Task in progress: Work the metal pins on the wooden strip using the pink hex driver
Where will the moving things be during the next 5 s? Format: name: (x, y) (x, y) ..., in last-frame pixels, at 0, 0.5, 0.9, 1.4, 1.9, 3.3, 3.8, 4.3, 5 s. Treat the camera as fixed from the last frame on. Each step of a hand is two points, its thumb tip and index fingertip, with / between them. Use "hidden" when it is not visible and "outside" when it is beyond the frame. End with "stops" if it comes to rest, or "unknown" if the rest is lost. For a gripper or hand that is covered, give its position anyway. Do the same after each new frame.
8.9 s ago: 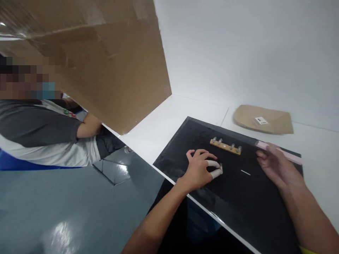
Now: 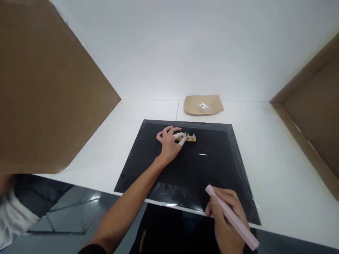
pink hex driver: (231, 217) (226, 210) (222, 209) (221, 210) (219, 211) (243, 187) (254, 148) (262, 145) (266, 144)
left hand: (183, 138)/(185, 137) (184, 138)/(184, 137) (183, 138)/(183, 136) (182, 141)/(185, 131) (183, 139)/(186, 135) (165, 146)/(165, 134) (150, 146)/(148, 135) (130, 159)/(126, 147) (128, 160)/(121, 147)
right hand: (213, 197)/(213, 194) (210, 194)/(208, 192) (205, 194)/(204, 191) (205, 194)/(203, 193) (201, 197)/(200, 194) (224, 177)/(222, 171) (236, 140)/(239, 139) (240, 139)/(245, 136) (250, 139)/(254, 136)

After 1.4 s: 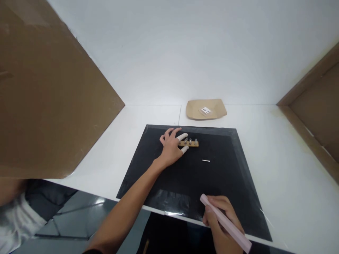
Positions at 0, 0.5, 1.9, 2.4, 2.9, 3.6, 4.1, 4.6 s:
pink hex driver: (226, 223) (223, 223) (249, 198) (261, 154) (269, 152) (274, 150) (296, 190) (229, 205)
left hand: (185, 147)/(187, 136) (185, 144)/(188, 140) (167, 151)/(167, 139) (152, 151)/(151, 140) (132, 165)/(128, 153) (131, 166)/(123, 153) (121, 170)/(134, 145) (110, 164)/(151, 128)
right hand: (209, 204)/(206, 203) (205, 207)/(203, 204) (228, 186)/(227, 179) (240, 146)/(244, 144) (245, 146)/(250, 142) (256, 146)/(259, 142) (288, 189)/(295, 185) (223, 203)/(229, 196)

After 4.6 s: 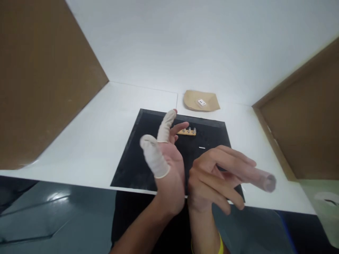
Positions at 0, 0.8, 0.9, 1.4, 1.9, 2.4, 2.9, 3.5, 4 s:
pink hex driver: (252, 176) (260, 197) (270, 191) (255, 134) (235, 135) (234, 135) (232, 136) (234, 136) (228, 140)
small metal pin: (184, 128) (184, 128) (184, 128) (184, 128) (183, 130) (185, 129) (173, 148) (176, 150) (174, 148)
left hand: (142, 143)/(180, 108) (167, 145)/(183, 126) (175, 136)/(177, 122) (183, 134)/(184, 123) (181, 133)/(181, 131) (181, 131)/(183, 132) (170, 151)/(172, 150) stops
right hand: (245, 175)/(253, 169) (274, 203)/(267, 191) (287, 201)/(278, 189) (251, 135)/(245, 133) (231, 135)/(227, 135) (229, 136)/(225, 135) (227, 136)/(222, 135) (227, 135)/(224, 134) (216, 141)/(214, 136)

